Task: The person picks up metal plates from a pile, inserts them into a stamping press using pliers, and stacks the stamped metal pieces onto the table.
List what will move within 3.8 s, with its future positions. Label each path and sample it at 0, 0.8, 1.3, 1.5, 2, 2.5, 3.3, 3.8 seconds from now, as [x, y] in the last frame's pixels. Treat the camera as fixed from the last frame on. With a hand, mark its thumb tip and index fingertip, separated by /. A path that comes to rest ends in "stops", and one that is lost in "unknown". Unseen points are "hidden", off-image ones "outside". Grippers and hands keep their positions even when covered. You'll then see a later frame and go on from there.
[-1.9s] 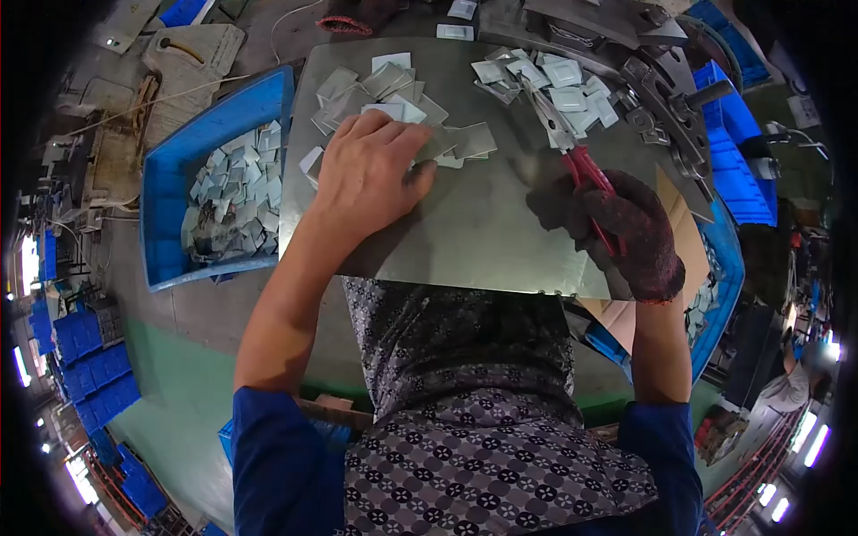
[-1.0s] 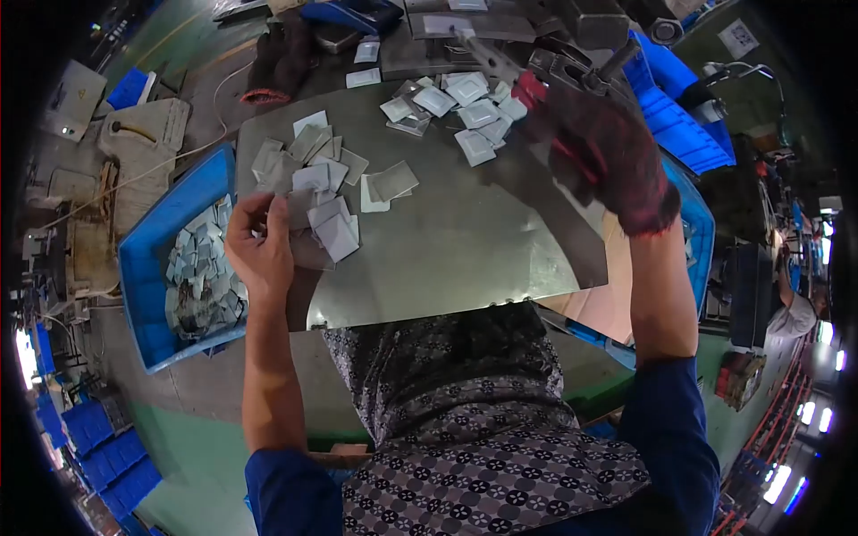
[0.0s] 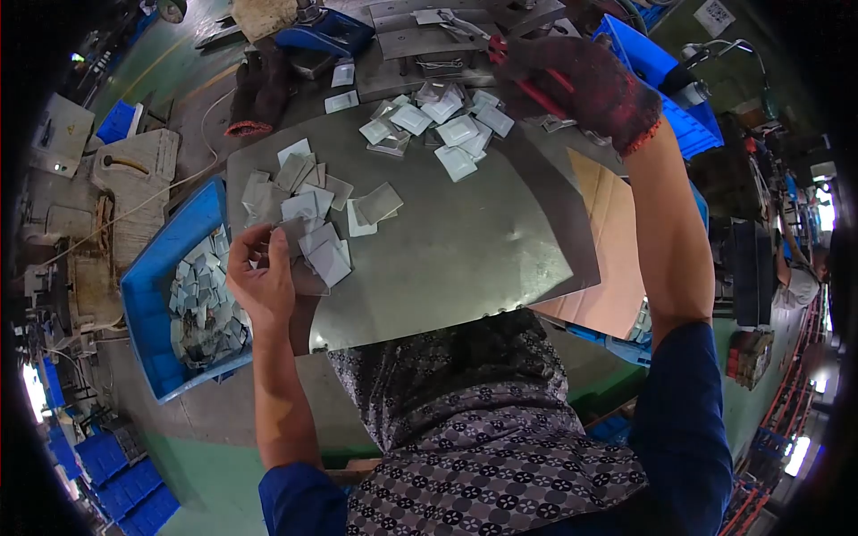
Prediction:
red-handled pliers: [499, 50] [469, 205] [432, 254] [430, 249] [507, 60] [489, 41] [498, 86] [483, 170]
small metal plate: [378, 202] [378, 197] [348, 211] [340, 209] [434, 30] [425, 15] [427, 19] hidden
left hand: [279, 232]/[270, 231] [371, 220]/[369, 189] [331, 197]/[326, 184] [313, 202]/[304, 184] [268, 235]/[256, 227] [270, 236]/[257, 228] [272, 236]/[258, 228] [380, 230]/[368, 203]
right hand: [521, 76]/[517, 79] [519, 244]/[497, 233] [486, 279]/[464, 270] [474, 272]/[461, 273] [548, 94]/[533, 80] [513, 56]/[501, 60] [535, 128]/[527, 140] [514, 207]/[496, 198]

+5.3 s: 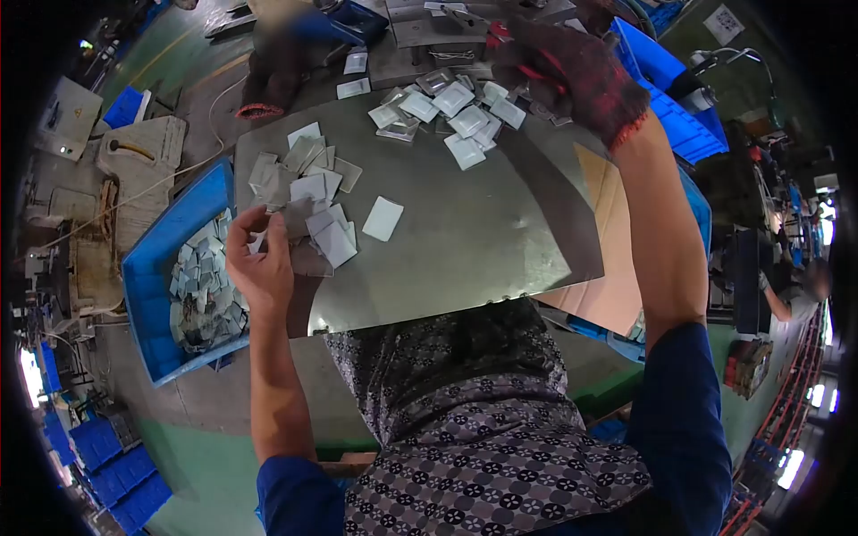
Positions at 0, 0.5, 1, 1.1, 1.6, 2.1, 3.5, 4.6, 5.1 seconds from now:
red-handled pliers: [496, 33] [499, 33] [515, 72] [508, 102] [475, 178] [419, 260] [497, 27] [446, 204] [426, 213]
small metal plate: [383, 218] [383, 218] [383, 218] [383, 218] [393, 213] [346, 214] [444, 4] hidden hidden
left hand: [278, 218]/[267, 210] [278, 218]/[266, 210] [276, 220]/[264, 212] [277, 218]/[265, 210] [382, 223]/[376, 197] [332, 210]/[329, 205] [281, 224]/[270, 221] [461, 499]/[483, 488] [279, 299]/[254, 268]
right hand: [536, 29]/[513, 54] [534, 44]/[511, 44] [555, 101]/[544, 101] [561, 145]/[544, 129] [520, 197]/[502, 199] [472, 289]/[440, 269] [521, 48]/[527, 62] [508, 251]/[498, 218] [477, 234]/[465, 245]

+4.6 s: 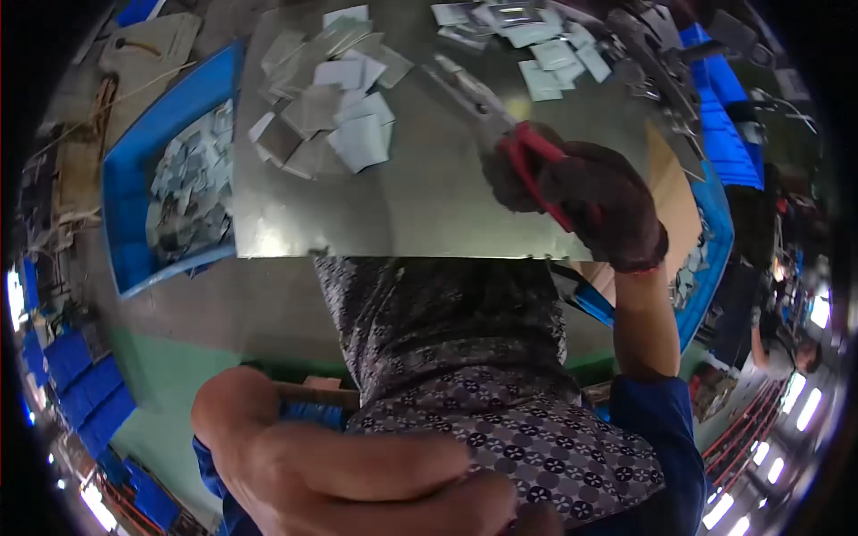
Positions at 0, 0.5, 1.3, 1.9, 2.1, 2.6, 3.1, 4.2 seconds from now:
red-handled pliers: [515, 131] [510, 133] [472, 175] outside outside outside [584, 68] [496, 188]
small metal plate: hidden hidden [338, 78] outside outside outside hidden hidden
left hand: [496, 510]/[541, 511] [277, 205]/[249, 156] [306, 98]/[305, 71] [268, 117]/[253, 105] [283, 120]/[268, 108] [279, 119]/[270, 109] [335, 142]/[318, 108] [342, 104]/[342, 98]
right hand: [574, 209]/[573, 167] [574, 180]/[545, 187] [534, 231]/[492, 192] [675, 30]/[649, 37] [671, 47]/[665, 24] outside/[636, 3] [599, 130]/[571, 100] [547, 264]/[522, 225]

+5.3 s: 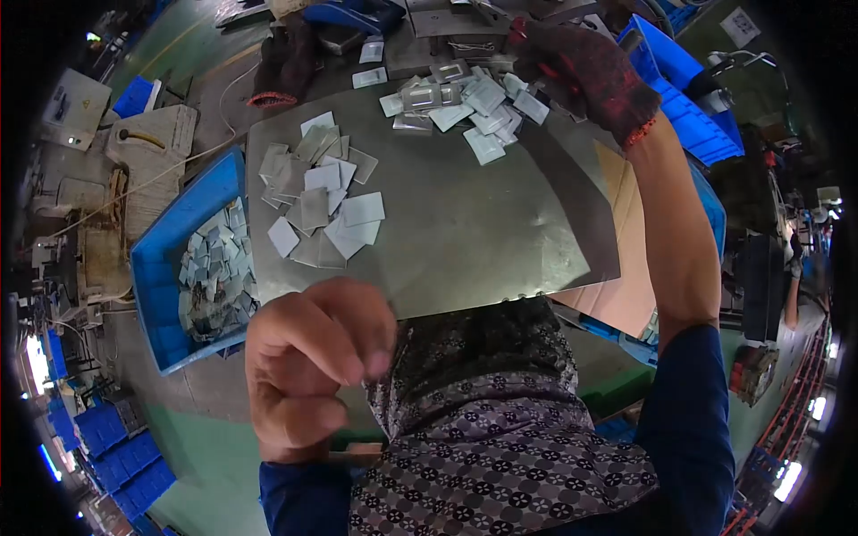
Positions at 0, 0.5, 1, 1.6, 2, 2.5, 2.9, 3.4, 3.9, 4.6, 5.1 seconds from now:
red-handled pliers: [516, 27] [513, 132] [472, 222] [473, 161] [533, 30] [521, 21] [525, 20] [488, 166] [462, 202] [448, 223] [541, 46]
small metal plate: [362, 209] [362, 209] [348, 199] [388, 99] [472, 2] outside stops
small metal plate: hidden hidden [361, 226] [361, 226] [361, 226] [361, 226] [361, 226] [361, 226] [366, 230] [349, 183] [473, 13]
left hand: [346, 421]/[347, 376] [345, 232]/[340, 195] [351, 229]/[337, 196] [308, 233]/[286, 215] [304, 233]/[287, 221] [305, 234]/[286, 222] [308, 238]/[289, 220] [330, 251]/[313, 212] [362, 247]/[365, 212] [306, 200]/[303, 192] [297, 228]/[284, 218]
right hand: [529, 26]/[522, 48] [562, 178]/[545, 162] [533, 245]/[502, 241] [518, 201]/[496, 196] [565, 44]/[551, 45] [544, 27]/[536, 52] [558, 30]/[540, 42] [528, 204]/[504, 204] [497, 237]/[479, 235] [502, 256]/[482, 252] [582, 63]/[568, 72]

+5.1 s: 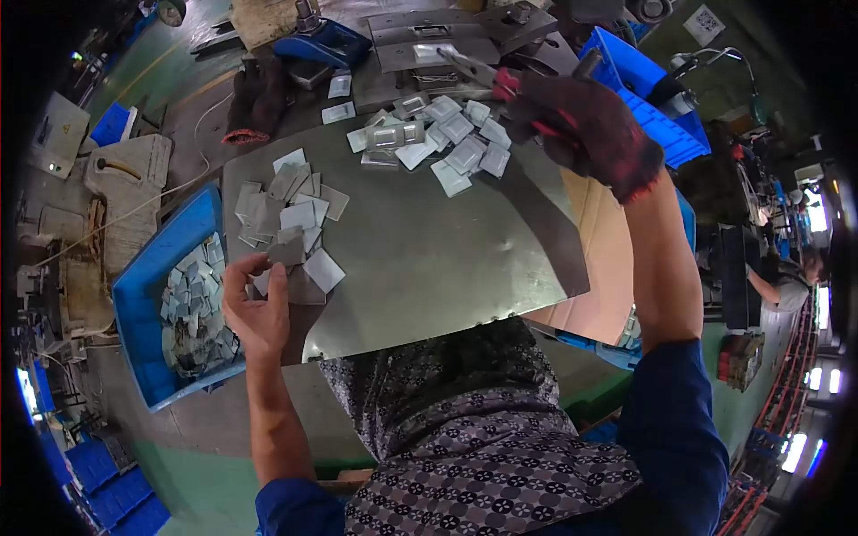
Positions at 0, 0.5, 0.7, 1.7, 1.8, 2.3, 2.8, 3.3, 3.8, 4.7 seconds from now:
red-handled pliers: [499, 80] [480, 51] [490, 92] [437, 246] [429, 252] [396, 290] [483, 49] [479, 49] [477, 53] [286, 471]
small metal plate: [433, 54] [431, 29] [422, 34] hidden hidden hidden hidden hidden hidden hidden
small metal plate: hidden hidden hidden [295, 245] [293, 246] [311, 260] [430, 31] [429, 24] [431, 29] hidden
left hand: [276, 267]/[263, 257] [277, 267]/[267, 259] [279, 265]/[268, 256] [303, 256]/[278, 244] [302, 259]/[282, 247] [294, 251]/[293, 246] [261, 257]/[256, 255] [265, 255]/[261, 254] [265, 256]/[262, 255] [282, 224]/[259, 200]
right hand: [538, 95]/[526, 103] [493, 82]/[491, 83] [524, 135]/[512, 126] [486, 283]/[464, 262] [474, 290]/[447, 277] [443, 323]/[426, 309] [516, 59]/[500, 72] [513, 79]/[498, 67] [507, 61]/[507, 95] [466, 387]/[442, 363]

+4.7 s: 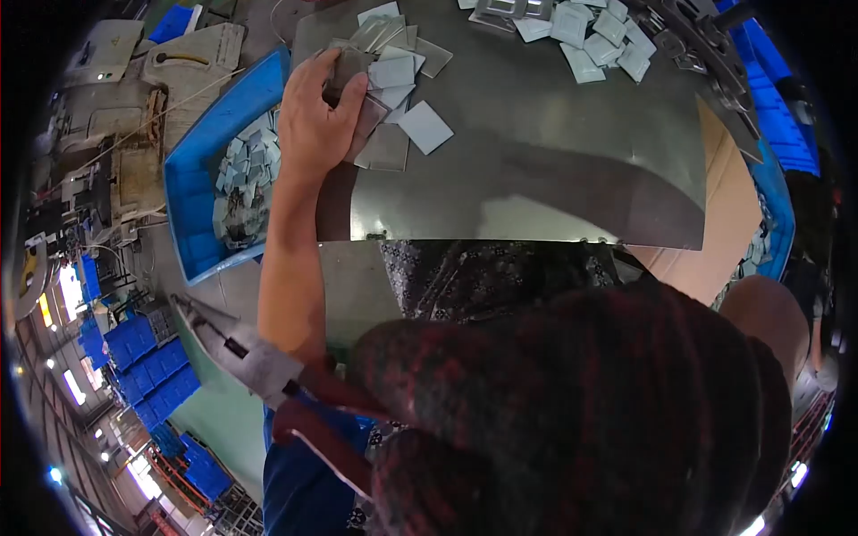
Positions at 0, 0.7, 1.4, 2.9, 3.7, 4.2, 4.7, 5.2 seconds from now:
red-handled pliers: [298, 389] [510, 156] [510, 148] [660, 10] [511, 147] outside hidden outside
left hand: [362, 77]/[335, 50] [358, 95]/[342, 78] [386, 115]/[383, 102] [324, 98]/[313, 88] [380, 118]/[376, 107] [320, 101]/[311, 97] stops
right hand: [575, 324]/[550, 280] [539, 282]/[523, 227] [556, 216]/[527, 192] [714, 89]/[696, 39] [586, 194]/[548, 177] outside unknown

